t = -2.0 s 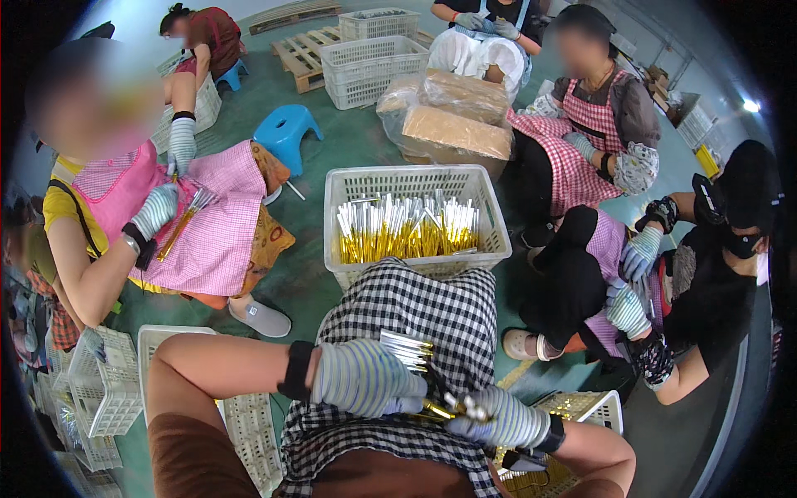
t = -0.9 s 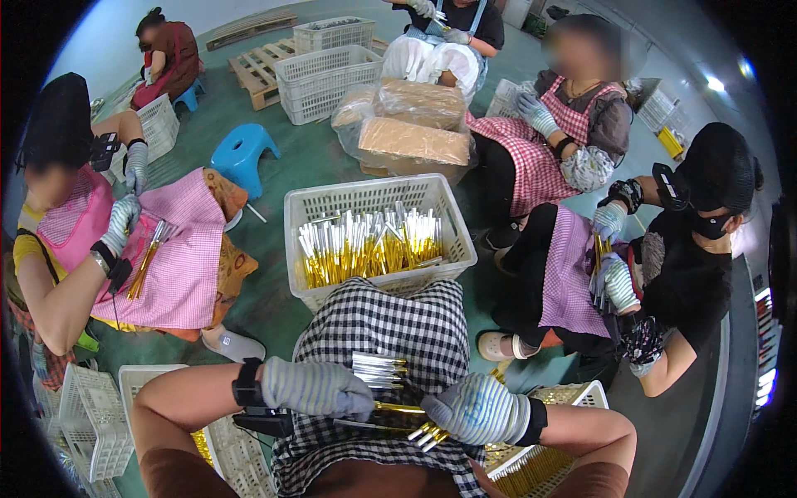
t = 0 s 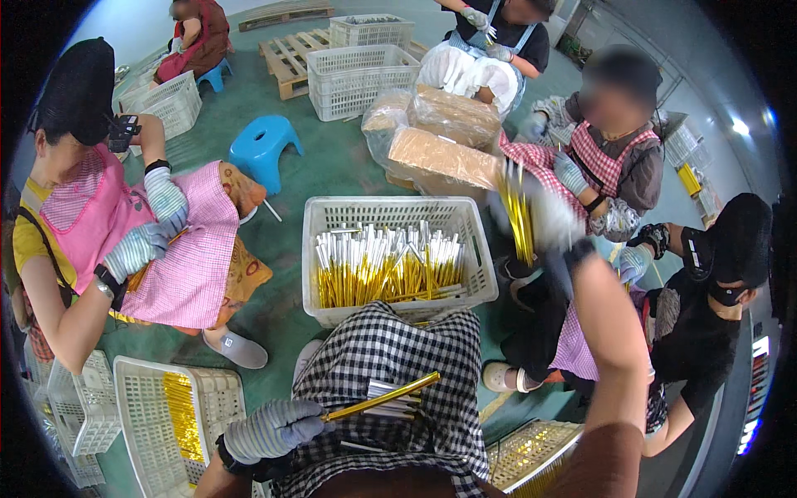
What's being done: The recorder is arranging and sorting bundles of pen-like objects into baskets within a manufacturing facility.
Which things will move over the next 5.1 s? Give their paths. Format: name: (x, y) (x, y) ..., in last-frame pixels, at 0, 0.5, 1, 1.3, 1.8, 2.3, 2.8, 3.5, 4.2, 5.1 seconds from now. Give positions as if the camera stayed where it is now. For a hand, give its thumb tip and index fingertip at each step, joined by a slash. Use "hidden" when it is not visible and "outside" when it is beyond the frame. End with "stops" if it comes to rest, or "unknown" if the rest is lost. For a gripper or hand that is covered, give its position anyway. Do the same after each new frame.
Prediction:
bunch of white-tipped gold sticks: (374, 398) (396, 409) (400, 441) (410, 445) (415, 457) (427, 465) (482, 445) (449, 437) (449, 418) (454, 425)
bunch of short silver foil tubes: (392, 401) (392, 401) (392, 401) (392, 401) (392, 401) (392, 401) (392, 401) (402, 394) (372, 310) hidden
left hand: (318, 428)/(319, 417) (338, 429)/(334, 418) (378, 452)/(369, 441) (374, 443)/(364, 436) (382, 442)/(395, 425) (381, 461)/(396, 439) (371, 443)/(361, 433) (406, 410)/(412, 400) (401, 288)/(401, 277) (458, 217)/(444, 207)
right hand: (515, 188)/(497, 194) (434, 312)/(431, 295) (418, 450)/(410, 448) (432, 450)/(423, 441) (428, 458)/(423, 453) (437, 470)/(435, 456) (477, 448)/(475, 436) (442, 444)/(441, 424) (440, 421)/(432, 424) (440, 426)/(434, 427)

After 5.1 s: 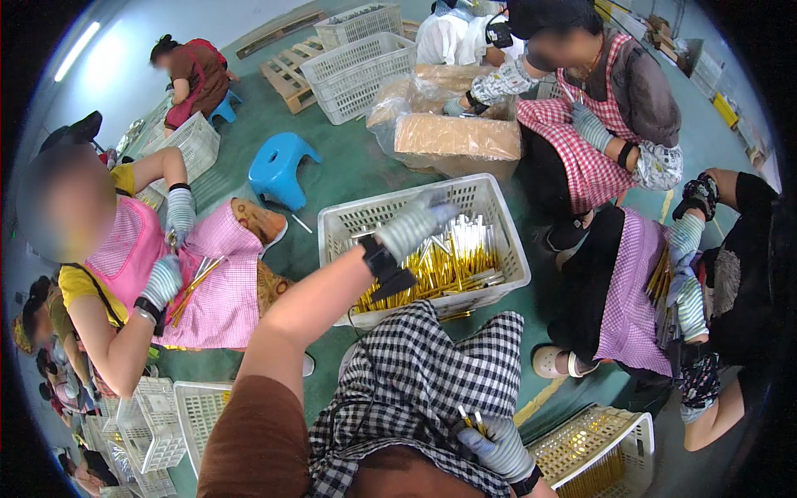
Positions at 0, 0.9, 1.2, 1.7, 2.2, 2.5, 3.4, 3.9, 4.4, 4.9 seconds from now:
bunch of white-tipped gold sticks: (478, 428) (566, 419) (516, 283) (532, 264) (558, 261) (528, 270) (571, 212) (562, 149) (554, 136) (561, 148)
left hand: (459, 204)/(449, 193) (432, 168)/(452, 167) (381, 164)/(400, 159) (379, 192)/(388, 190) (403, 196)/(411, 194) (483, 278)/(488, 254) (479, 271)/(484, 264) (460, 247)/(463, 247) (458, 256)/(462, 254) (467, 259)/(471, 257)
right hand: (462, 431)/(458, 431) (596, 397)/(565, 382) (531, 239)/(501, 238) (543, 228)/(527, 225) (576, 238)/(565, 228) (548, 247)/(536, 238) (587, 187)/(574, 187) (579, 132)/(565, 129) (566, 112)/(559, 117) (559, 134)/(557, 136)

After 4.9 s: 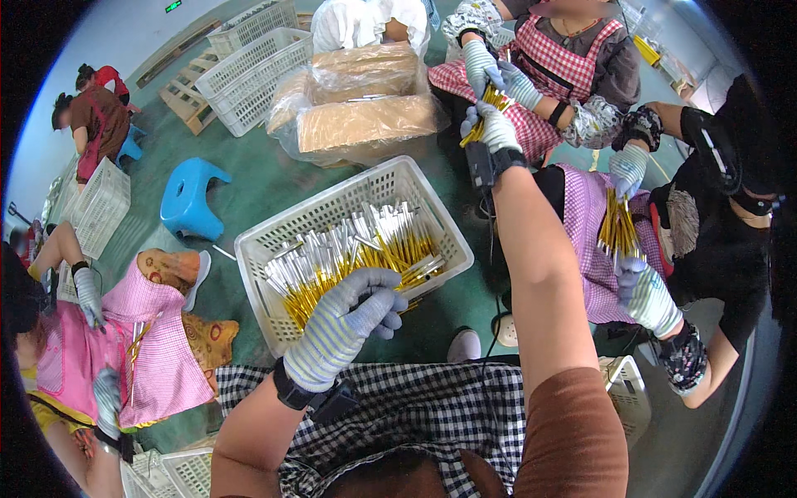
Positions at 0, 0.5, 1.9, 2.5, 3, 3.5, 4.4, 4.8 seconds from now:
bunch of white-tipped gold sticks: (483, 117) (447, 234) (542, 478) (534, 476) hidden hidden hidden hidden
left hand: (389, 292)/(395, 281) (353, 260)/(344, 207) (304, 213)/(312, 216) (294, 219)/(301, 223) (302, 227)/(307, 228) (308, 232)/(312, 233) (314, 236)/(312, 234) (334, 263)/(337, 274)
right hand: (480, 102)/(477, 104) (439, 227)/(430, 233) (560, 471)/(558, 471) (535, 469)/(532, 470) (538, 476)/(538, 471) stops

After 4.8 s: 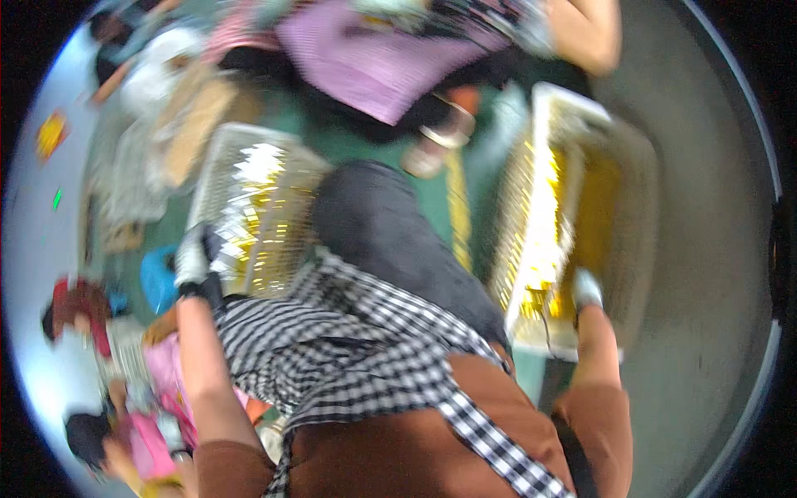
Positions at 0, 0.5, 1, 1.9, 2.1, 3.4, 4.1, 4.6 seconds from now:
bundle of gold sticks with silver foil ends: hidden hidden hidden (253, 261) (245, 259) (198, 445) (239, 337) (351, 351)
left hand: (201, 223)/(211, 227) (167, 223)/(178, 220) (176, 238)/(186, 235) (257, 240)/(244, 260) (251, 238)/(242, 247) (138, 453)/(133, 434) (254, 324)/(238, 303) (213, 378)/(212, 330)
right hand: (575, 274)/(576, 271) (586, 197)/(589, 178) (276, 281)/(252, 264) (289, 282)/(281, 276) (283, 274)/(274, 267) (323, 126)/(286, 127) (309, 354)/(279, 303) (405, 325)/(368, 309)

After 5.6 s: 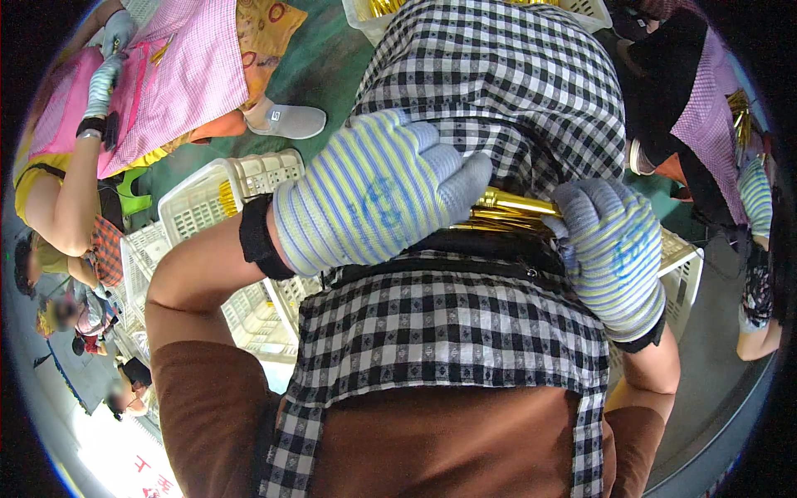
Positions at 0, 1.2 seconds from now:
single gold foil stick: (521, 203) (508, 229)
left hand: (458, 221)/(484, 165) (433, 212)/(468, 173)
right hand: (557, 223)/(564, 191) (530, 240)/(535, 202)

